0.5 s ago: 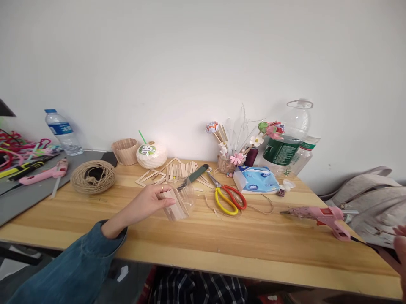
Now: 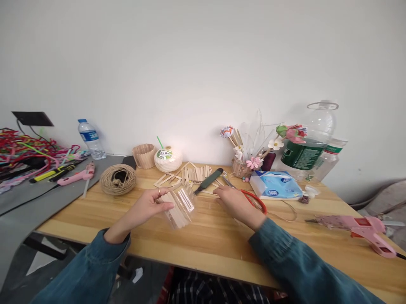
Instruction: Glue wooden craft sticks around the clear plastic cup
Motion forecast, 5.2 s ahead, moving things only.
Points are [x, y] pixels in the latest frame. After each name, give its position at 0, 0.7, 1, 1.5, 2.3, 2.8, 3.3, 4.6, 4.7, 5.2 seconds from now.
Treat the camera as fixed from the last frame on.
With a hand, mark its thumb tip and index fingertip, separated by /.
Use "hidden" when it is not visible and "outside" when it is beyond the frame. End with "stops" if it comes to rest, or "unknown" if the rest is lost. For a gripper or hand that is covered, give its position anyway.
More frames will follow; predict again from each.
clear plastic cup with craft sticks glued on: [181, 207] [193, 208] [194, 210] [193, 210] [195, 213] [203, 216] [210, 216] [213, 214] stops
wooden craft stick: [211, 195] [217, 202] [228, 218] [229, 218] [229, 215] [236, 217] [227, 240] [217, 222] stops
left hand: [175, 204]/[178, 199] [189, 209]/[193, 209] [189, 210]/[192, 210] [189, 209]/[193, 209] [192, 211]/[195, 213] [202, 216]/[201, 218] [207, 217]/[209, 218] stops
right hand: [216, 200]/[216, 197] [227, 204]/[226, 207] [238, 207]/[232, 210] [236, 231]/[241, 237] [244, 228]/[239, 228] [250, 224]/[251, 227] [241, 237]/[236, 246] [223, 218]/[222, 220] [223, 218]/[221, 220] [220, 218]/[218, 217]

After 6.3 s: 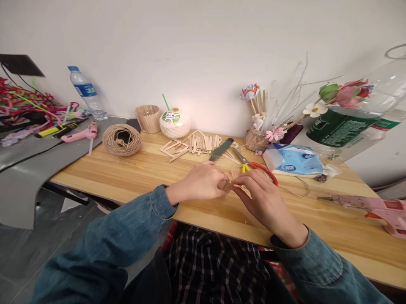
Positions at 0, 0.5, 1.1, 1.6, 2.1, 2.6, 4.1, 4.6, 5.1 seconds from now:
clear plastic cup with craft sticks glued on: [226, 183] [227, 182] [228, 181] [227, 184] [228, 184] [223, 179] [264, 201] [288, 239] [262, 209]
left hand: [225, 189]/[224, 189] [227, 186]/[221, 191] [227, 186]/[223, 194] [226, 189]/[221, 194] [228, 190]/[219, 194] [227, 184]/[223, 182] [242, 217]/[234, 205] [224, 232]/[225, 229] [251, 238]/[238, 230]
right hand: [236, 185]/[234, 186] [235, 185]/[234, 186] [232, 191]/[229, 171] [231, 190]/[229, 178] [230, 189]/[228, 177] [231, 194]/[241, 161] unknown

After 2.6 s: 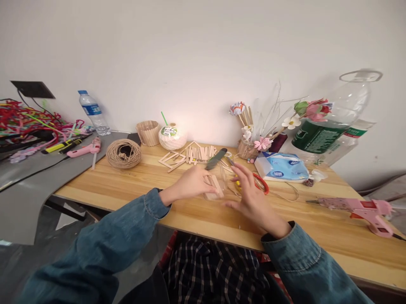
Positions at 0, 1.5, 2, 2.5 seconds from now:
clear plastic cup with craft sticks glued on: [216, 186] [242, 201] [262, 231] [243, 208]
left hand: [219, 190]/[216, 188] [225, 215]/[219, 206] [212, 229]/[214, 227] [232, 231]/[223, 226]

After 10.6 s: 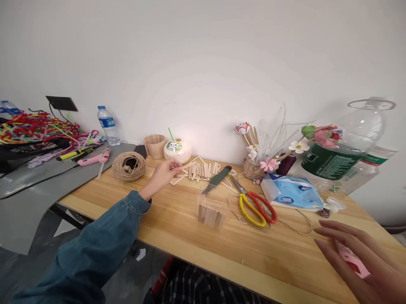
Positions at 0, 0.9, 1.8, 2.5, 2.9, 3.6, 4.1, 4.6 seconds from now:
clear plastic cup with craft sticks glued on: [213, 209] [218, 214] [220, 216] [220, 216] [222, 216] stops
wooden craft stick: [183, 167] [241, 240] [233, 235] [222, 227] [221, 226] [221, 223] stops
left hand: [182, 168]/[182, 168] [217, 227]/[222, 217] [217, 216]/[222, 218] [216, 220]/[221, 219] [217, 218]/[220, 220] [220, 218]/[222, 218] [219, 216]/[219, 217] [221, 220]/[217, 219]
right hand: [316, 246]/[314, 230] [256, 240]/[252, 243] [230, 226]/[228, 231] [232, 224]/[228, 224] [229, 222]/[226, 222] [228, 218]/[227, 217] stops

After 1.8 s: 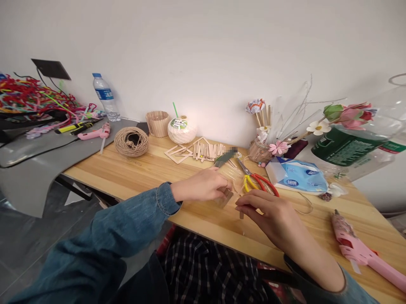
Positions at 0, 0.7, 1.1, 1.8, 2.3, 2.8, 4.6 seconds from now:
wooden craft stick: [242, 211] [231, 204] [229, 203] [229, 200] [228, 199] [229, 197] hidden
right hand: [239, 203]/[236, 208] [241, 201]/[237, 201] [238, 200]/[235, 199] [237, 196]/[236, 194] [236, 195]/[236, 193] [234, 194]/[235, 193] [228, 198]/[232, 201]

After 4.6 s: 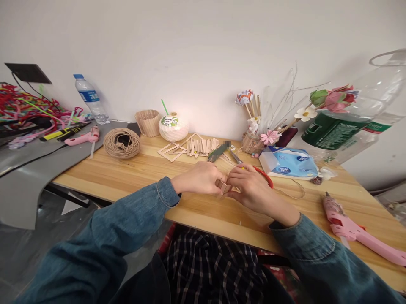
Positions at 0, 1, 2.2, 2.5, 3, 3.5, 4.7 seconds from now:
clear plastic cup with craft sticks glued on: [223, 185] [226, 188] [241, 195] [245, 193] [247, 195] [246, 194] [251, 184]
right hand: [223, 190]/[227, 193] [236, 190]/[231, 193] [261, 192]/[239, 179] [265, 197]/[243, 176] [265, 201]/[244, 176] [266, 198]/[243, 176] [270, 192]/[269, 174]

